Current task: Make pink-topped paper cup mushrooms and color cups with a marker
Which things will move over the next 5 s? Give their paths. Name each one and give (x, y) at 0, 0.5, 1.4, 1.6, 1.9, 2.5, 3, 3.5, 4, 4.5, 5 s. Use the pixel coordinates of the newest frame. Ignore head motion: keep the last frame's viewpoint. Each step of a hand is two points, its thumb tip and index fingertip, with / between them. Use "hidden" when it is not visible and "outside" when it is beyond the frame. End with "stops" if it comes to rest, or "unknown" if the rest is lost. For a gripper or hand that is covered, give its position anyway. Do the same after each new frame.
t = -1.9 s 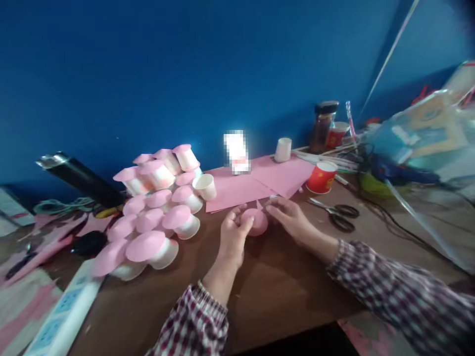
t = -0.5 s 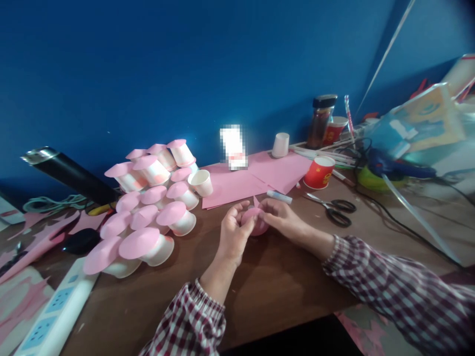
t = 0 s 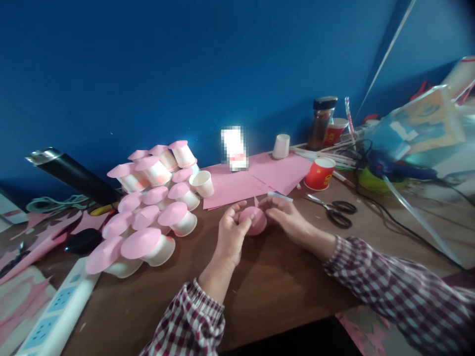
pink paper cone cap: (254, 221) (252, 220) (247, 218) (249, 218) (254, 221) (264, 234) (262, 227) (256, 221) (257, 223) (252, 220) (249, 218)
left hand: (255, 213)/(246, 203) (253, 213)/(244, 203) (245, 209)/(240, 203) (246, 210)/(242, 201) (250, 212)/(247, 205) (264, 224)/(260, 208) (261, 219)/(256, 203) (255, 210)/(250, 199) (257, 216)/(249, 200) (253, 212)/(240, 197) (254, 213)/(242, 198)
right hand: (267, 213)/(260, 208) (259, 208)/(258, 212) (333, 237)/(324, 239) (341, 218)/(330, 209) (329, 218)/(322, 207) (265, 219)/(263, 213) (256, 219)/(253, 210) (256, 210)/(250, 208) (258, 211)/(256, 212) (258, 212)/(257, 210) (255, 214)/(256, 208)

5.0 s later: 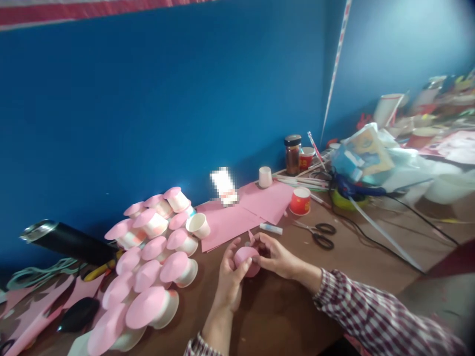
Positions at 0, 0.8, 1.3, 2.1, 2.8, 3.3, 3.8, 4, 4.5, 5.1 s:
pink paper cone cap: (247, 261) (248, 262) (233, 258) (229, 259) hidden hidden hidden hidden (225, 267) (225, 267)
white and blue glue stick: (271, 228) (271, 228) (271, 228) (271, 228) (268, 228) (262, 247) (263, 251) (264, 253) (265, 260) (275, 271)
small translucent glue stick cap: hidden hidden (248, 249) (250, 251) (240, 254) (239, 251) (245, 252) (247, 254) (251, 261) (261, 269)
left hand: (251, 256)/(239, 238) (252, 256)/(241, 239) (232, 251)/(226, 238) (237, 254)/(229, 244) (243, 258)/(242, 241) (241, 252)/(240, 245) (244, 255)/(244, 246) (247, 255)/(247, 247) (254, 263)/(255, 256) (267, 270)/(262, 262)
right hand: (252, 258)/(252, 249) (331, 239)/(331, 241) (291, 244)/(295, 246) (251, 249)/(250, 247) (266, 238)/(264, 231) (269, 252)/(263, 247) (271, 256)/(264, 252) (274, 256)/(263, 253) (273, 262)/(263, 257) (285, 276)/(273, 267)

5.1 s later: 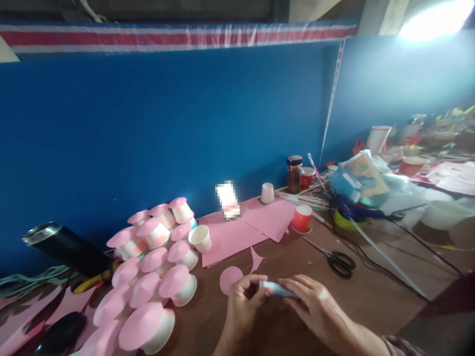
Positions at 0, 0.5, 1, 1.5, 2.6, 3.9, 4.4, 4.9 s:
pink paper cone cap: (231, 280) (231, 280) (231, 280) (242, 284) (255, 293) (250, 282) (244, 281) (252, 284)
black-handled scissors: (334, 259) (334, 259) (334, 259) (334, 259) (334, 259) (296, 278) (273, 257) (266, 260)
white and blue glue stick: (278, 290) (295, 244) hidden hidden hidden hidden hidden hidden
small translucent glue stick cap: (263, 286) (285, 239) hidden hidden hidden hidden hidden hidden
left hand: (270, 287)/(265, 279) (249, 273)/(244, 260) (220, 270)/(219, 267) (231, 269)/(233, 262) (260, 284)/(252, 265) (245, 265)/(241, 254) (239, 262)/(233, 252) (249, 267)/(243, 255)
right hand: (289, 295)/(276, 284) (304, 252)/(298, 245) (315, 199)/(312, 197) (265, 290)/(260, 281) (266, 289)/(258, 264) (300, 281)/(286, 270) (264, 269)/(258, 250) (259, 273)/(257, 256)

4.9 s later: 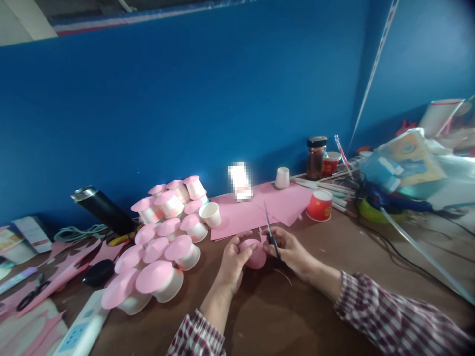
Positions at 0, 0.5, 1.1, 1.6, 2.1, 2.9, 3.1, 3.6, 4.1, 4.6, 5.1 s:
pink paper cone cap: (254, 254) (250, 254) (241, 249) stops
black-handled scissors: (272, 237) (270, 243) (269, 256) (272, 252) (270, 250) (266, 254) stops
left hand: (255, 243)/(250, 233) (251, 244)/(245, 232) (242, 238)/(235, 229) (247, 238)/(240, 228) (242, 238)/(237, 229) (241, 239)/(237, 229) (242, 240)/(237, 231) stops
right hand: (265, 250)/(265, 235) (262, 254)/(262, 239) (264, 264)/(260, 262) (267, 261)/(261, 256) (268, 257)/(265, 259) (267, 264)/(261, 263) stops

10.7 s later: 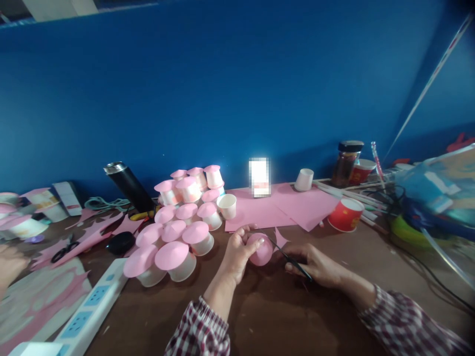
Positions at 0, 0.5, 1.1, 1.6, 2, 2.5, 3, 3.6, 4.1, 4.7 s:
pink paper cone cap: (260, 249) (260, 248) (258, 248) (258, 248) (258, 246) (257, 244) (256, 246) (255, 251) (260, 249) (277, 237)
black-handled scissors: (289, 259) (289, 258) (290, 259) (289, 259) (289, 250) (297, 235) (297, 239) (303, 238) (306, 237) (314, 227)
left hand: (263, 239)/(256, 226) (263, 239)/(256, 226) (262, 238)/(255, 226) (263, 238)/(255, 226) (260, 235)/(254, 224) (256, 232)/(252, 226) (254, 239)/(248, 229) (252, 251)/(243, 239) (257, 247)/(250, 237) (273, 232)/(272, 223)
right hand: (285, 267)/(274, 263) (284, 267)/(275, 263) (284, 267)/(275, 264) (284, 267)/(275, 265) (286, 256)/(280, 244) (302, 247)/(299, 234) (302, 249)/(299, 232) (308, 246)/(306, 227) (312, 246)/(312, 241) (318, 233)/(318, 231)

